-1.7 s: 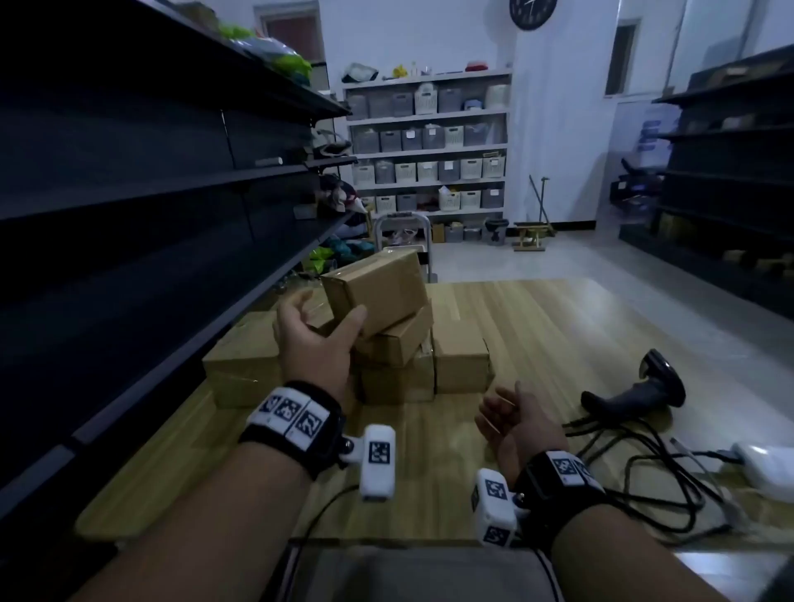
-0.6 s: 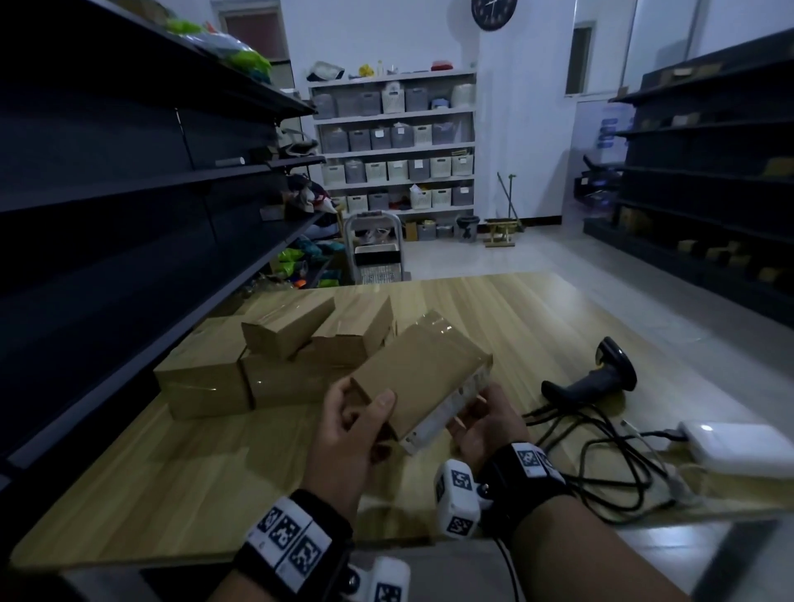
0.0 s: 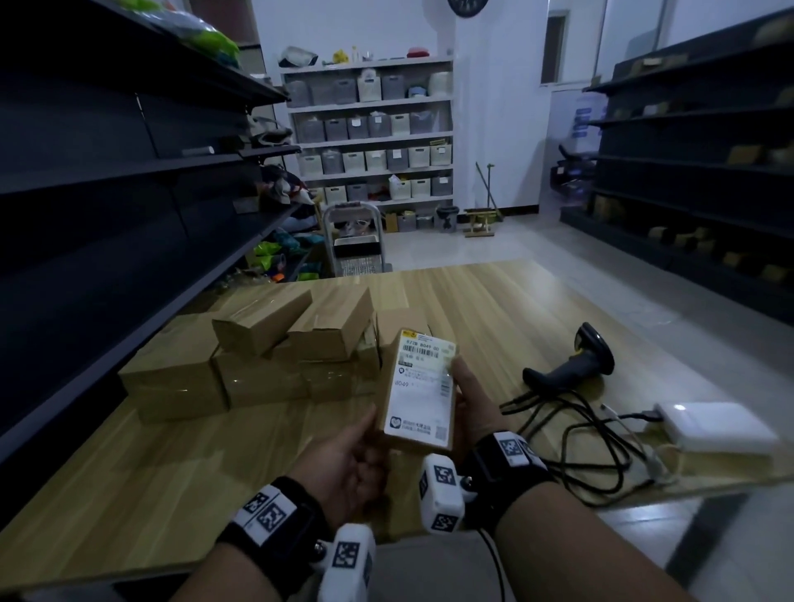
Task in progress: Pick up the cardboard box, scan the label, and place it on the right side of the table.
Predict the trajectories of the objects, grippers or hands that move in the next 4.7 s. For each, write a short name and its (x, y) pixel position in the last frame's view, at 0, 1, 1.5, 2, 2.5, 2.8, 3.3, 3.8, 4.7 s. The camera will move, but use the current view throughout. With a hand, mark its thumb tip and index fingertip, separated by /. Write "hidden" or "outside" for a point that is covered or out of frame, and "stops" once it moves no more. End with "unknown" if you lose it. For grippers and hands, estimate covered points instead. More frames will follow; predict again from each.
small cardboard box with white label: (419, 390) (406, 394) (397, 392) (391, 388) stops
black corded barcode scanner: (577, 366) (577, 366) (577, 366) (577, 366) (573, 349) (568, 337) (532, 251) (467, 379) (456, 379)
left hand: (379, 407)/(391, 436) (388, 420)/(395, 402) (378, 420)/(392, 399) (365, 427)/(390, 396) (379, 421)/(388, 392) (366, 418)/(386, 391) (370, 409)/(378, 388) (380, 411)/(366, 385) (379, 419)/(373, 392)
right hand: (441, 362)/(410, 380) (428, 365)/(421, 377) (502, 341)/(480, 357) (606, 323)/(615, 334) (561, 353)/(577, 345) (552, 339)/(557, 339) (518, 259)/(520, 265) (448, 379)/(464, 396) (443, 381)/(449, 385)

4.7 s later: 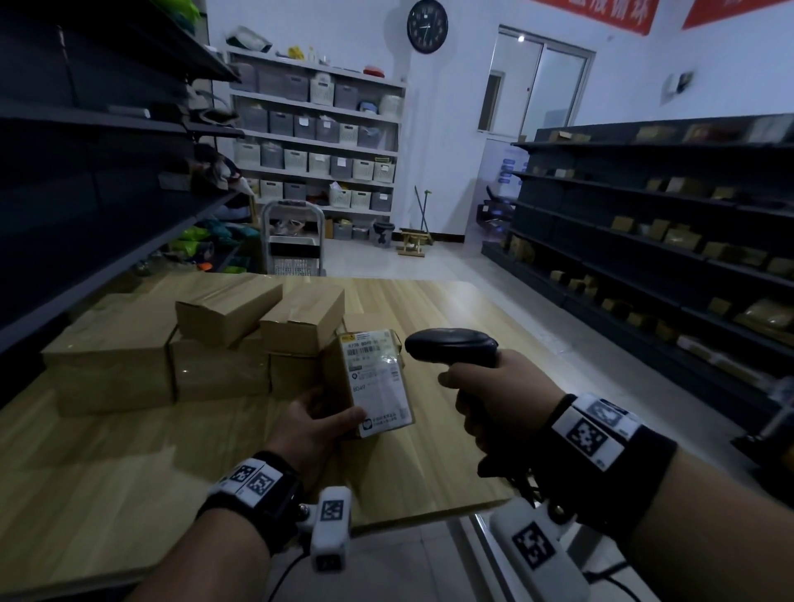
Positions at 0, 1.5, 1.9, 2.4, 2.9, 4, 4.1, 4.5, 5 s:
small cardboard box with white label: (371, 384) (370, 383) (370, 383) (371, 383) (374, 381) (449, 365) (469, 352) (489, 342) (495, 348)
black corded barcode scanner: (473, 375) (474, 384) (477, 386) (481, 388) (531, 387) (575, 392) (577, 389) (590, 381) (595, 379)
left hand: (366, 414)/(344, 391) (369, 410)/(346, 400) (367, 416)/(328, 391) (370, 417)/(348, 393) (369, 412)/(346, 388) (424, 384)/(421, 381) (443, 365)/(448, 372) (475, 333)/(465, 356) (474, 330)/(452, 359)
right hand: (442, 379)/(445, 384) (439, 388)/(435, 386) (445, 388)/(441, 389) (446, 388)/(446, 390) (509, 362)/(494, 374) (539, 372)/(504, 384) (540, 371)/(506, 383) (539, 369)/(519, 387) (537, 368)/(518, 392)

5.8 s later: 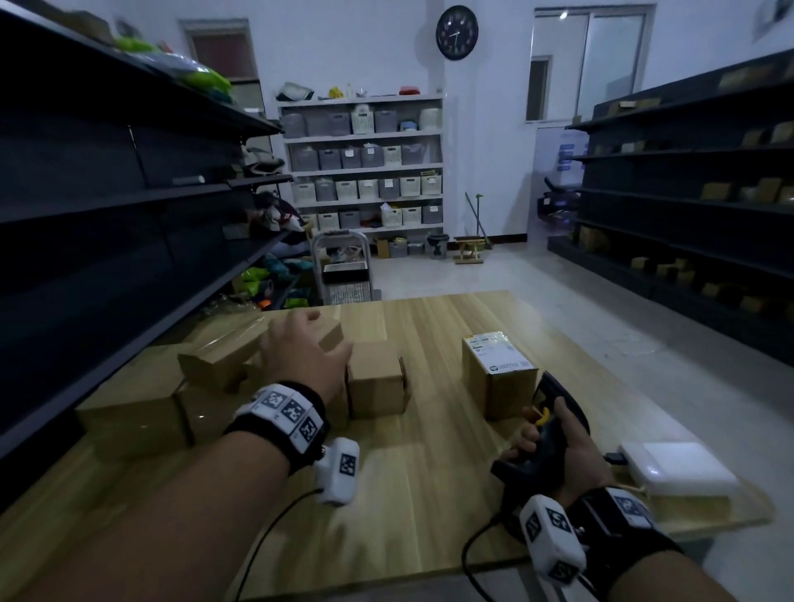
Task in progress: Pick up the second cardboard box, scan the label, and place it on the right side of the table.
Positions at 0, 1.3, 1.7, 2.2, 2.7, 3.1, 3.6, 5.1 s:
small cardboard box with white label: (310, 341) (365, 406) stops
black corded barcode scanner: (546, 437) (548, 435) (528, 429) (475, 420) (467, 427) (471, 430) (469, 430) (548, 435)
left hand: (349, 340)/(319, 315) (328, 415)/(376, 421) (335, 416)/(382, 420) (338, 421)/(384, 426) (344, 420)/(382, 426) (345, 419)/(381, 425) stops
right hand: (554, 397)/(527, 416) (549, 399)/(534, 426) (513, 392)/(515, 425) (441, 407)/(445, 419) (428, 421)/(444, 435) (432, 430)/(447, 444) (428, 430)/(442, 443) (530, 397)/(527, 423)

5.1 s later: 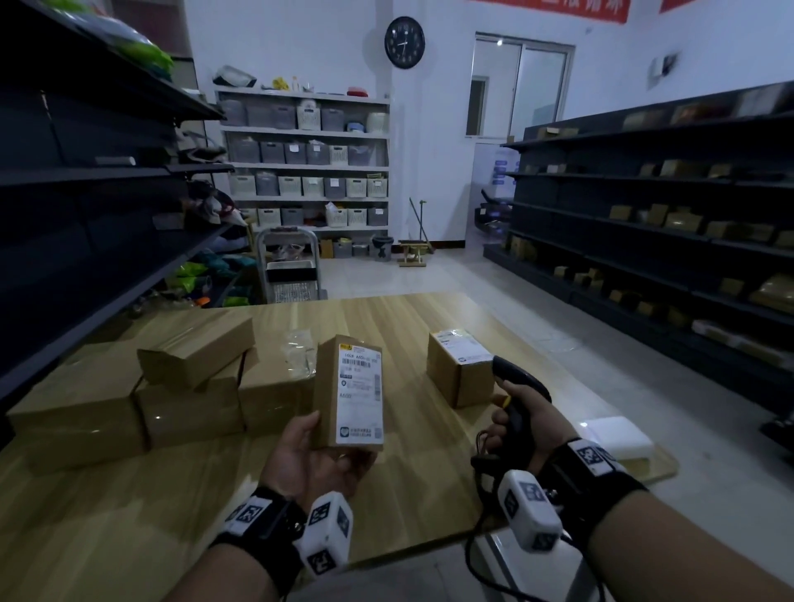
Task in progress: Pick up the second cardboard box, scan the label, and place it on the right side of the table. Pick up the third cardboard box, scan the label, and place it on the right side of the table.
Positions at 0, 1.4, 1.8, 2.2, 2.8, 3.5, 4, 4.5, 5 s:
small cardboard box with white label: (350, 393) (434, 406) (427, 386) (438, 378) stops
small cardboard box with white label: hidden (351, 370) (351, 370) (351, 370) (369, 378) (391, 387) (390, 420) (400, 415) (396, 412)
left hand: (330, 409)/(360, 411) (421, 401)/(421, 399) (422, 382)/(418, 388) (431, 373)/(425, 380) (390, 345)/(382, 347) (405, 381)/(381, 367) (368, 405)/(354, 393) (438, 402)/(391, 359) (405, 402)/(376, 369)
right hand: (500, 383)/(498, 405) (512, 383)/(487, 393) (515, 385)/(495, 394) stops

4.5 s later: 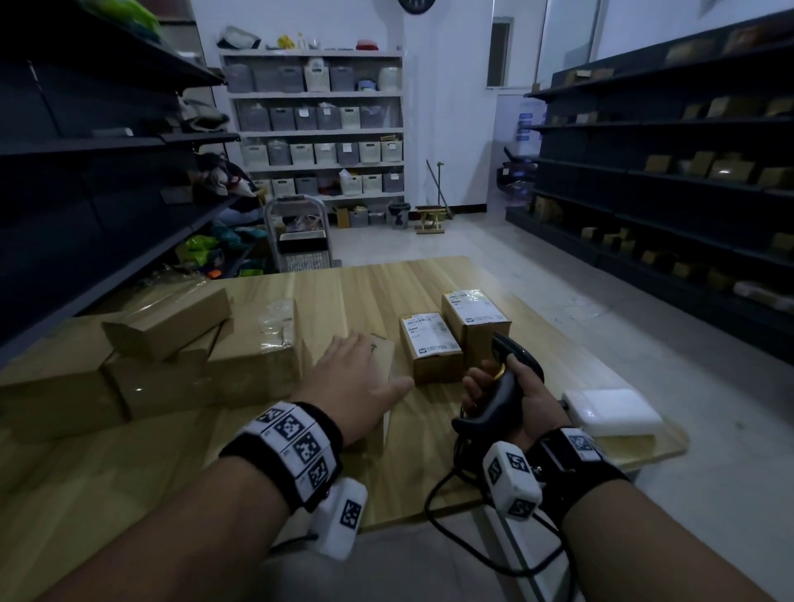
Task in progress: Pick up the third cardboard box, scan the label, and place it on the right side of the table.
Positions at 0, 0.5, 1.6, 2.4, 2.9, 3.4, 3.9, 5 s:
small cardboard box with white label: (373, 387) (370, 384) (344, 362) stops
black corded barcode scanner: (505, 392) (505, 391) (506, 392) (422, 355) (432, 363) (428, 360) (432, 360) (515, 395)
left hand: (411, 374)/(367, 328) (376, 374)/(351, 338) (340, 383)/(339, 362) (354, 394)/(329, 364) (354, 399)/(333, 363) (357, 397)/(330, 363) (354, 401)/(337, 362) (354, 387)/(338, 369)
right hand: (504, 354)/(482, 366) (504, 354)/(481, 366) (495, 357)/(484, 376) (393, 359)/(401, 369) (407, 374)/(417, 381) (401, 382)/(406, 370) (410, 379)/(414, 378) (505, 373)/(509, 391)

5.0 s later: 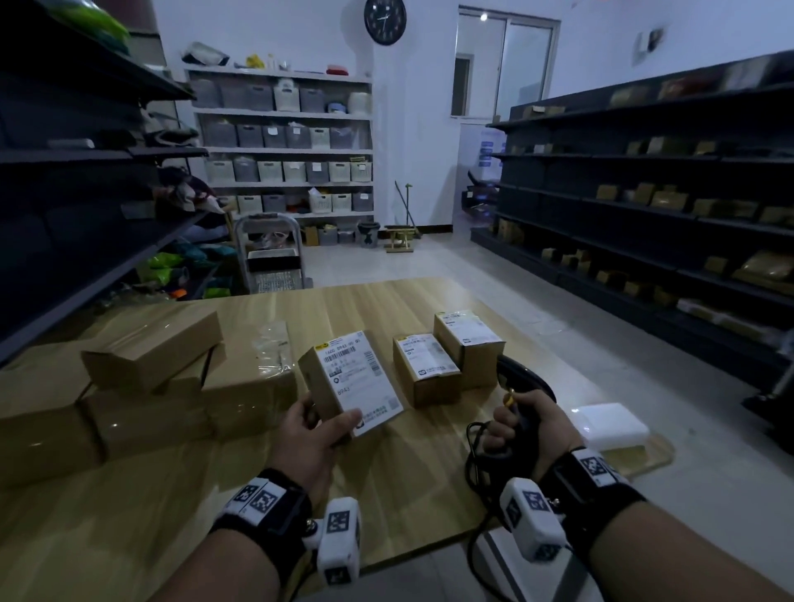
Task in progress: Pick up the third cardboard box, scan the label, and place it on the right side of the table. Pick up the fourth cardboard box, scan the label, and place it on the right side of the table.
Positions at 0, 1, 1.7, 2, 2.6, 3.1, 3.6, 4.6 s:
small cardboard box with white label: (351, 386) (401, 335) (435, 336) (425, 338) stops
narrow cardboard box with white label: (153, 350) (153, 350) (153, 350) (153, 350) (153, 350) (157, 343) (168, 338) (295, 394)
black corded barcode scanner: (522, 415) (515, 413) (516, 414) (517, 414) (457, 418) (400, 435) stops
left hand: (363, 414)/(338, 394) (388, 329)/(390, 337) (406, 302)/(405, 345) (375, 326)/(385, 360) (264, 351)/(262, 360) (158, 352)/(105, 339) (169, 347)/(122, 338) (248, 425)/(290, 423)
right hand: (511, 394)/(517, 412) (504, 389)/(505, 409) (508, 386)/(505, 407) (508, 387)/(506, 407) (445, 390)/(451, 421) (394, 404)/(392, 424) (389, 403)/(389, 422) (386, 405)/(386, 427)

